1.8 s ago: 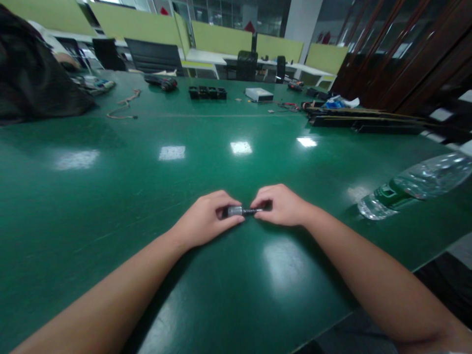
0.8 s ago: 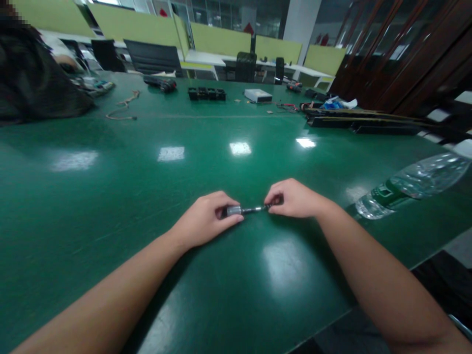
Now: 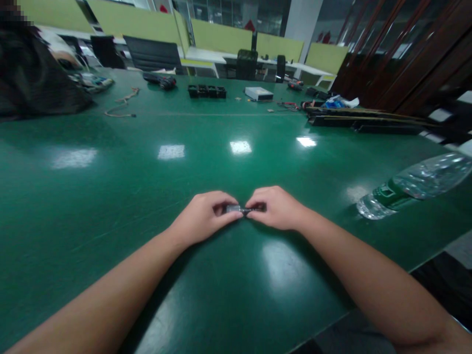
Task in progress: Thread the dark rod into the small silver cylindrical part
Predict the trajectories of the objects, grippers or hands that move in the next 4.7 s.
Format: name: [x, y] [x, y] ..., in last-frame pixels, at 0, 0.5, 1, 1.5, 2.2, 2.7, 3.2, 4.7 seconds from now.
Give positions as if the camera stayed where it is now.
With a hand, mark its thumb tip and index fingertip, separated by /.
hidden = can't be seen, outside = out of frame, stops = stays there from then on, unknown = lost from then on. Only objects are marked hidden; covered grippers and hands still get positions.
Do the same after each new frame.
short dark rod: [255, 208] [252, 209] [253, 209] [253, 210] [255, 210] [256, 210] [259, 209] [273, 204]
right hand: [249, 214]/[246, 212] [249, 215]/[240, 210] [246, 216]/[242, 212] [248, 217]/[243, 213] [249, 216]/[246, 213] [251, 217]/[250, 213] [254, 218]/[253, 214] [272, 211]/[268, 206]

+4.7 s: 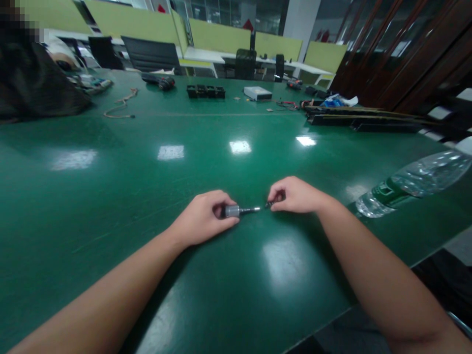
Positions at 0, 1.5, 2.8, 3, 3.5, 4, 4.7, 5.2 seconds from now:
short dark rod: [274, 203] [254, 209] [257, 210] [259, 209] [262, 208] [268, 205] [262, 208] [252, 209]
right hand: [272, 210]/[269, 205] [248, 215]/[245, 212] [253, 216]/[250, 213] [255, 216]/[252, 213] [258, 216]/[255, 212] [264, 214]/[261, 210] [257, 215]/[254, 212] [247, 215]/[245, 211]

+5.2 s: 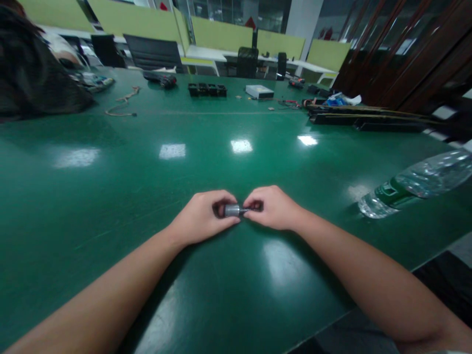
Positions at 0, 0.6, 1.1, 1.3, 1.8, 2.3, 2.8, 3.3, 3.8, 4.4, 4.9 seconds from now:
short dark rod: [251, 208] [252, 209] [254, 209] [255, 209] [258, 209] [262, 208] [275, 203] [263, 203] [266, 204] [253, 208] [253, 208]
left hand: [239, 220]/[236, 208] [239, 218]/[233, 211] [240, 218]/[234, 211] [240, 218]/[234, 210] [240, 218]/[234, 211] [239, 217]/[234, 211] [240, 218]/[235, 210] [238, 215]/[233, 211] [240, 213]/[239, 209] [240, 210]/[240, 207] [239, 216]/[238, 208]
right hand: [247, 214]/[244, 211] [244, 215]/[241, 212] [247, 215]/[244, 212] [248, 215]/[245, 212] [253, 215]/[249, 212] [256, 215]/[253, 212] [271, 211]/[267, 207] [257, 211]/[255, 208] [259, 210]/[256, 207] [248, 214]/[242, 209] [245, 214]/[241, 211]

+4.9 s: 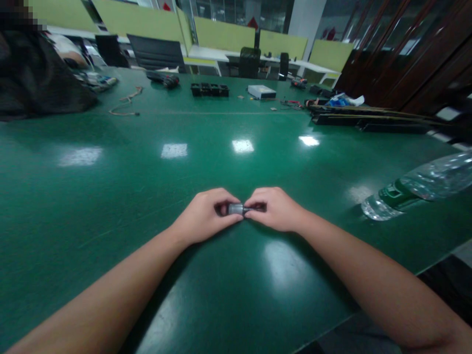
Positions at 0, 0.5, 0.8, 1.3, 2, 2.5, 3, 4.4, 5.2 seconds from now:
short dark rod: [255, 208] [255, 210] [256, 210] [258, 209] [263, 209] [267, 208] [275, 205] [254, 209] [257, 210]
right hand: [247, 215]/[244, 211] [247, 216]/[244, 214] [249, 215]/[246, 214] [251, 215]/[247, 214] [257, 216]/[253, 213] [261, 217]/[258, 213] [272, 214]/[269, 209] [248, 215]/[244, 213] [251, 216]/[246, 214]

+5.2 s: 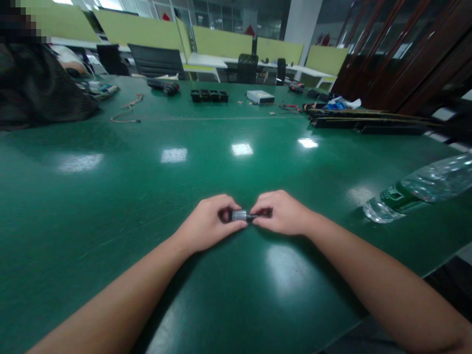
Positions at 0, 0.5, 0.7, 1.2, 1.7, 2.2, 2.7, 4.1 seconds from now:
short dark rod: [261, 215] [263, 215] [265, 215] [270, 213] [278, 209] [258, 215] [259, 216] [264, 216]
right hand: [255, 221]/[250, 219] [259, 221]/[254, 219] [261, 222]/[255, 219] [266, 221]/[262, 218] [276, 217]/[272, 214] [253, 222]/[248, 219] [253, 224]/[249, 220] [260, 223]/[256, 222]

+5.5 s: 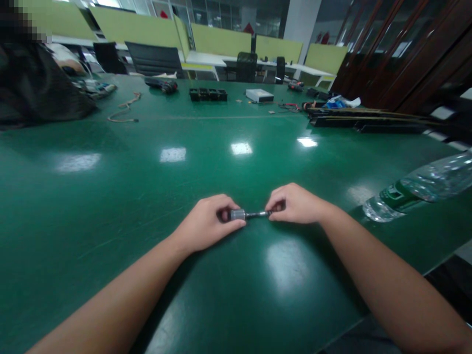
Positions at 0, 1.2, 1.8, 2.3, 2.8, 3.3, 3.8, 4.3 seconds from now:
short dark rod: [275, 209] [257, 213] [258, 212] [262, 212] [266, 211] [269, 210] [276, 207] [258, 212]
right hand: [270, 219]/[266, 216] [251, 219]/[246, 214] [251, 218]/[247, 215] [256, 218]/[251, 215] [261, 219]/[256, 216] [264, 218]/[259, 216] [274, 215]/[269, 212] [251, 220]/[247, 216]

